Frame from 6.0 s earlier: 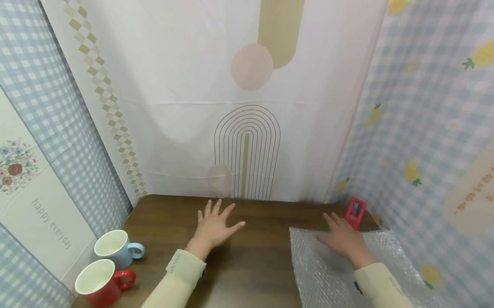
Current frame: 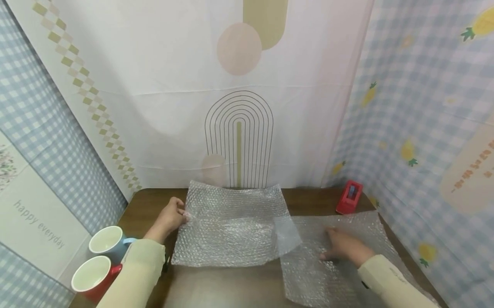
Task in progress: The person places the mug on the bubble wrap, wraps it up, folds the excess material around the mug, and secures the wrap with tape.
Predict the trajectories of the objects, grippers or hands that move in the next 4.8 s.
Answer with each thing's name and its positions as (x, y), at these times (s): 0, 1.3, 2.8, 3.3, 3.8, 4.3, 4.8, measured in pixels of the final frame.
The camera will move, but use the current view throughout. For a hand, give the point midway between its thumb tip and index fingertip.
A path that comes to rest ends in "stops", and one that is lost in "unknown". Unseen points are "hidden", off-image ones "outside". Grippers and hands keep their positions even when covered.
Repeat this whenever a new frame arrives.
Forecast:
bubble wrap sheet: (340, 259) hidden (358, 254) stops
left hand: (187, 213) (188, 218) (198, 230) (198, 230) (199, 229) (195, 224) (132, 227)

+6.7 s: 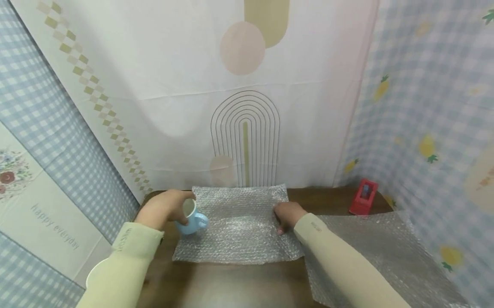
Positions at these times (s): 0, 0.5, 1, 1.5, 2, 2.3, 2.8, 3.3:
light blue mug: (190, 219) (236, 209) (246, 209) stops
left hand: (193, 211) (240, 202) (251, 201) (252, 200) (248, 199) (247, 199) (247, 199) (243, 196)
right hand: (282, 225) (282, 227) (283, 228) (283, 228) (283, 223) (283, 192) (282, 191) (257, 193)

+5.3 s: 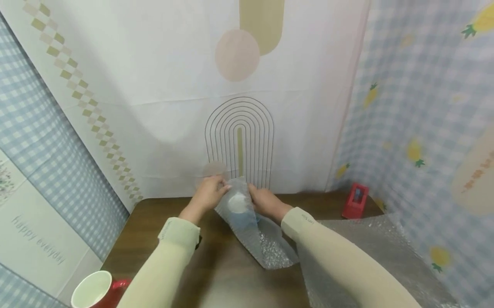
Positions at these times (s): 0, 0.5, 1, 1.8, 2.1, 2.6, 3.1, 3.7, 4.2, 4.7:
left hand: (229, 189) (237, 194) (206, 189) (216, 192) (239, 195) (247, 208) (238, 204) (239, 210) stops
right hand: (248, 197) (248, 198) (246, 210) (246, 212) (245, 211) (251, 201) (250, 211) (250, 206) unknown

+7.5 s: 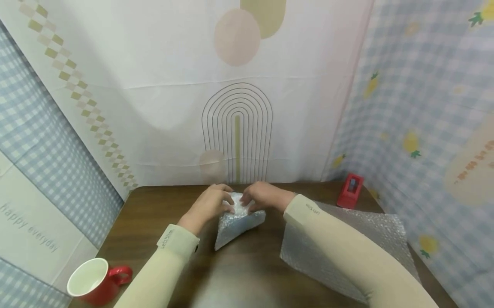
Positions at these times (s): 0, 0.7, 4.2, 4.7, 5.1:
right hand: (247, 209) (247, 207) (355, 187) (348, 199) (344, 202)

